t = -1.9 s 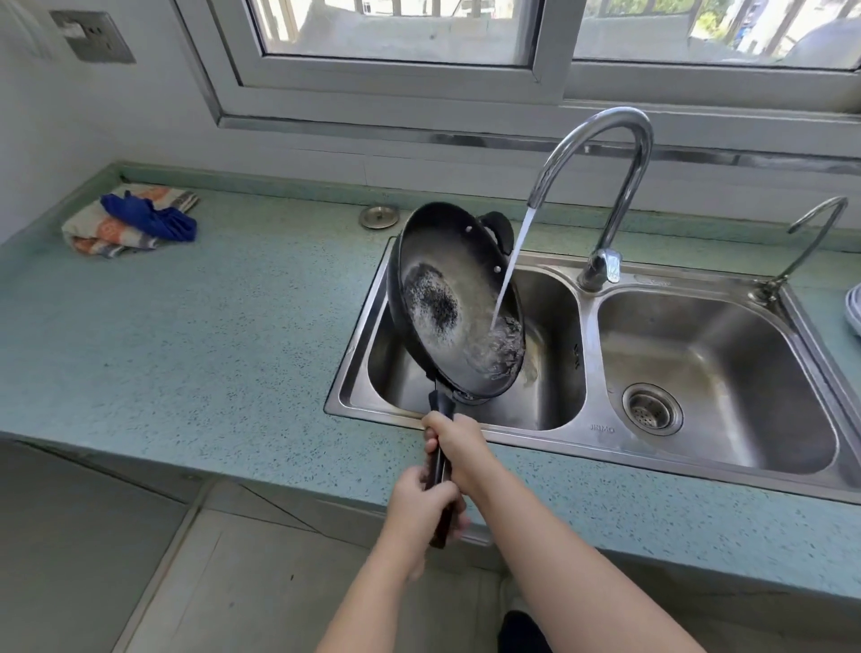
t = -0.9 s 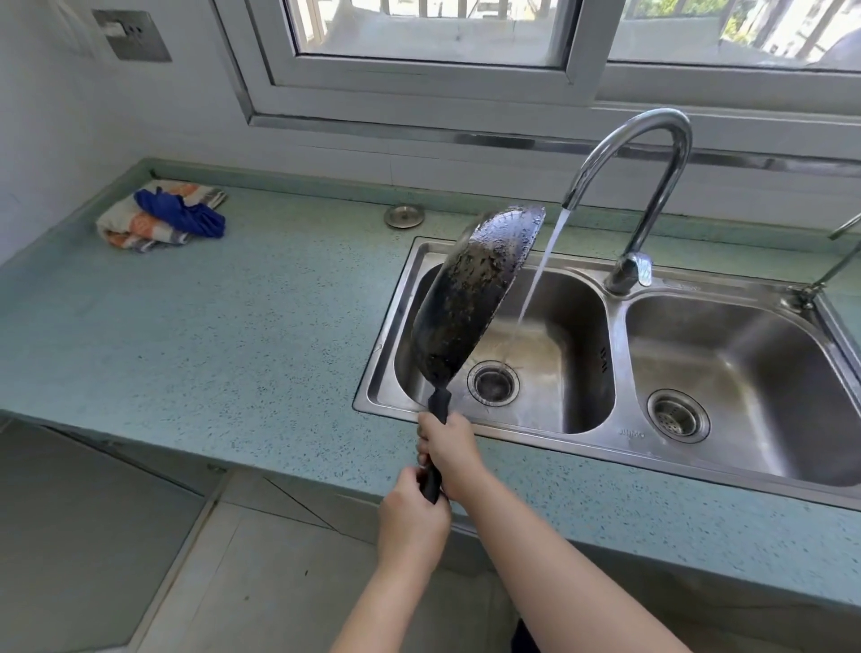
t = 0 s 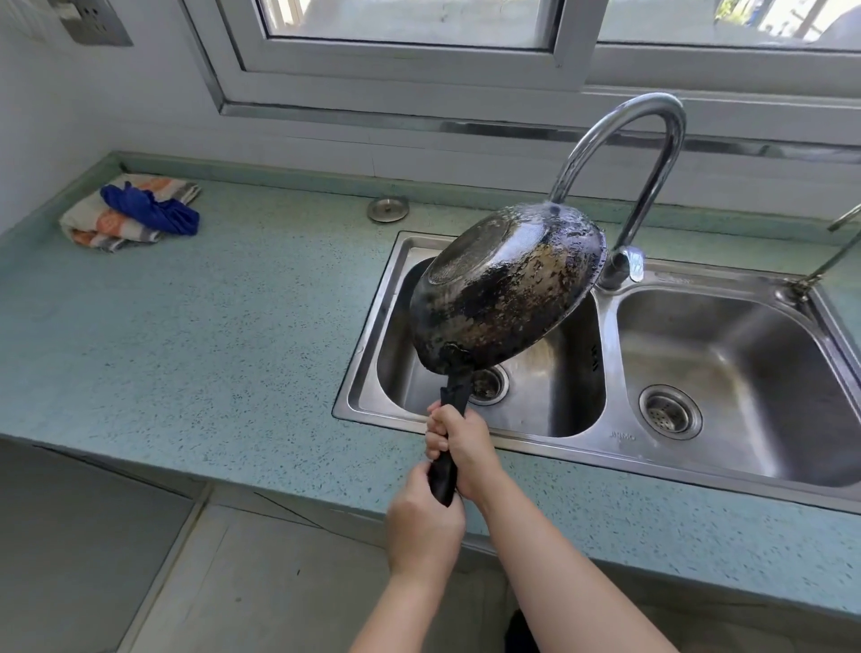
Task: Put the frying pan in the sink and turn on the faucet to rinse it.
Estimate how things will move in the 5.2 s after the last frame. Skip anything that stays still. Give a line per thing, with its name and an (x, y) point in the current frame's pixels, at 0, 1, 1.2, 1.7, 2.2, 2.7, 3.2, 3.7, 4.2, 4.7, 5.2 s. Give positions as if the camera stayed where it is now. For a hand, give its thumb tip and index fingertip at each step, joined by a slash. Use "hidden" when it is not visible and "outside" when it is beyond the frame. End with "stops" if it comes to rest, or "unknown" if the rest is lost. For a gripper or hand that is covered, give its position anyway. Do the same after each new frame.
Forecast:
black frying pan: (506, 288) (525, 283) (525, 288) (520, 293) (521, 298) (552, 287) (558, 281) (558, 297) (550, 319) (522, 321) (514, 331)
left hand: (448, 483)/(438, 467) (492, 478)/(481, 462) (496, 491)/(485, 475) (499, 501)/(489, 483) (501, 512)/(491, 492) (500, 482)/(489, 454) (496, 461)/(487, 434) (507, 500)/(500, 477) (515, 530)/(513, 528) (514, 540)/(510, 539) (505, 547)/(505, 541)
right hand: (432, 420)/(431, 411) (466, 417)/(466, 409) (467, 428)/(468, 419) (466, 432)/(472, 429) (469, 443)/(471, 434) (482, 417)/(482, 410) (481, 402)/(483, 395) (483, 430)/(486, 426) (488, 456)/(494, 461) (486, 464)/(489, 467) (479, 461)/(489, 468)

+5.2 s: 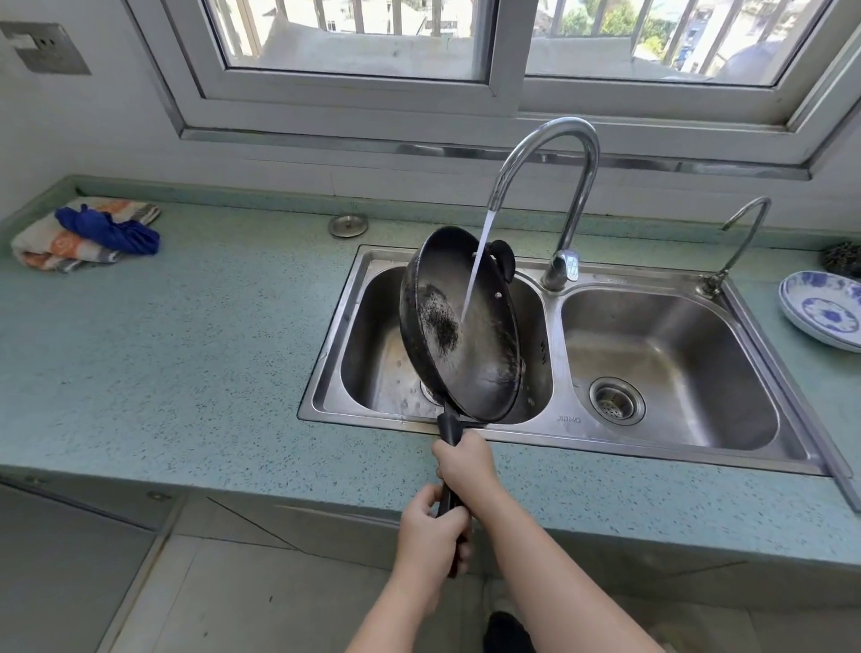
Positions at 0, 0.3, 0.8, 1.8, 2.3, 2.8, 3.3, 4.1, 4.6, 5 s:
black frying pan: (461, 324) (462, 337) (453, 342) (435, 338) (440, 339) (457, 341) stops
left hand: (461, 520)/(459, 512) (463, 515)/(446, 516) (447, 507)/(428, 511) (445, 497)/(433, 494) (445, 498)/(433, 493) (440, 491)/(427, 491) (447, 502)/(426, 486) (557, 375)/(533, 350) (546, 362)/(527, 326) (544, 375)/(526, 341)
right hand: (437, 447)/(446, 451) (432, 455)/(446, 456) (416, 455)/(436, 454) (416, 458)/(432, 451) (421, 456)/(443, 446) (421, 455)/(445, 447) (427, 454)/(451, 443) (581, 336)/(592, 303) (564, 309)/(566, 274) (552, 325)/(568, 282)

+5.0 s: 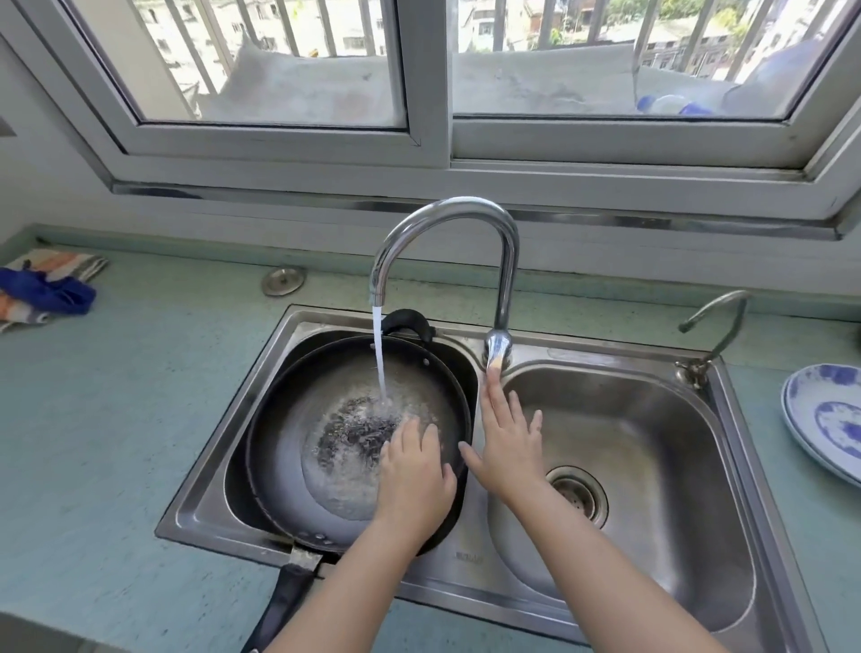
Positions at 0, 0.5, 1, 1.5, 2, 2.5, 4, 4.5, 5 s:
black frying pan: (358, 442) (358, 442) (358, 442) (348, 443) (339, 448) (347, 450) (333, 439) (340, 432) (340, 432)
left hand: (442, 500)/(428, 453) (392, 531)/(382, 481) (309, 612)/(302, 546) outside/(273, 628) outside outside outside outside outside
right hand: (457, 437)/(487, 379) (447, 444)/(475, 399) (338, 557)/(364, 541) (279, 605)/(299, 598) (257, 614)/(257, 652) (253, 610)/(256, 629) (224, 598)/(196, 624) (229, 601)/(225, 613) (236, 606)/(241, 619)

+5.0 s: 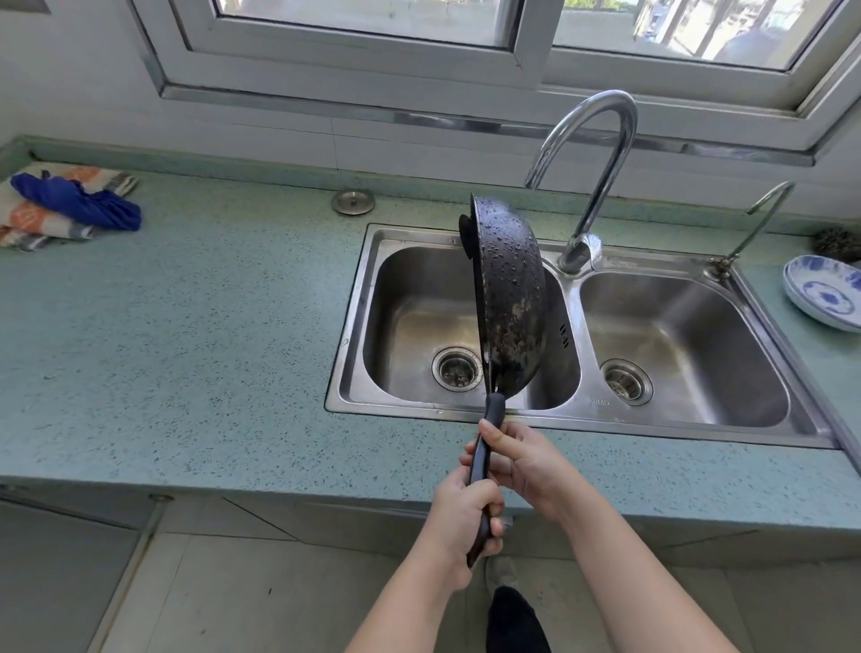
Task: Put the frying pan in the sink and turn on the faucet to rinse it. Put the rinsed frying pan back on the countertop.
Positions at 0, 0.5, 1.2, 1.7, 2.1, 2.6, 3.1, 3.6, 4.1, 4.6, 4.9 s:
black frying pan: (509, 298) (510, 298) (508, 299) (507, 298) (506, 299) (504, 299) (513, 299) (514, 322) (515, 326) (521, 327) (523, 326)
left hand: (503, 506)/(498, 484) (504, 506)/(497, 487) (502, 501)/(494, 489) (498, 502)/(493, 489) (497, 501)/(492, 488) (502, 503)/(494, 489) (505, 505)/(507, 491) (534, 502)/(521, 476) (558, 502)/(542, 484) (557, 504)/(534, 475) (565, 500)/(546, 475)
right hand: (475, 423)/(478, 436) (476, 424)/(475, 438) (473, 424)/(475, 438) (472, 426)/(476, 438) (470, 427)/(474, 439) (471, 427)/(476, 440) (480, 426)/(483, 441) (492, 450)/(489, 456) (499, 455)/(502, 459) (495, 459)/(497, 460) (504, 463)/(501, 468)

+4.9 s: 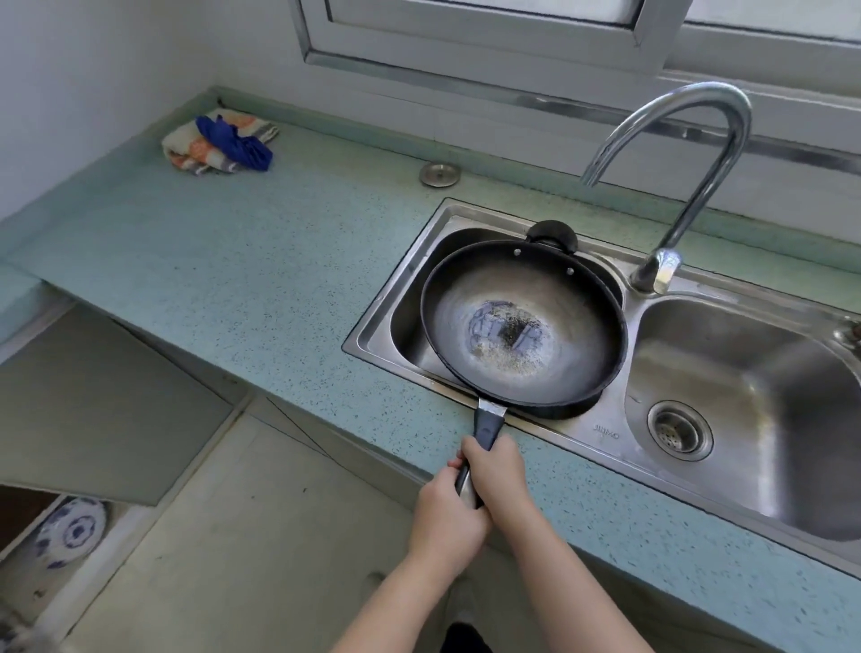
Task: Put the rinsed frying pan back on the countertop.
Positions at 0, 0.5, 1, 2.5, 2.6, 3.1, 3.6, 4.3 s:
black frying pan: (523, 324) (462, 300) (260, 300) outside outside outside outside outside
left hand: (495, 497)/(486, 467) (464, 490)/(445, 451) (296, 495)/(281, 466) outside outside outside outside outside
right hand: (465, 446)/(463, 451) (426, 439)/(435, 442) (267, 450)/(277, 457) outside outside outside outside outside

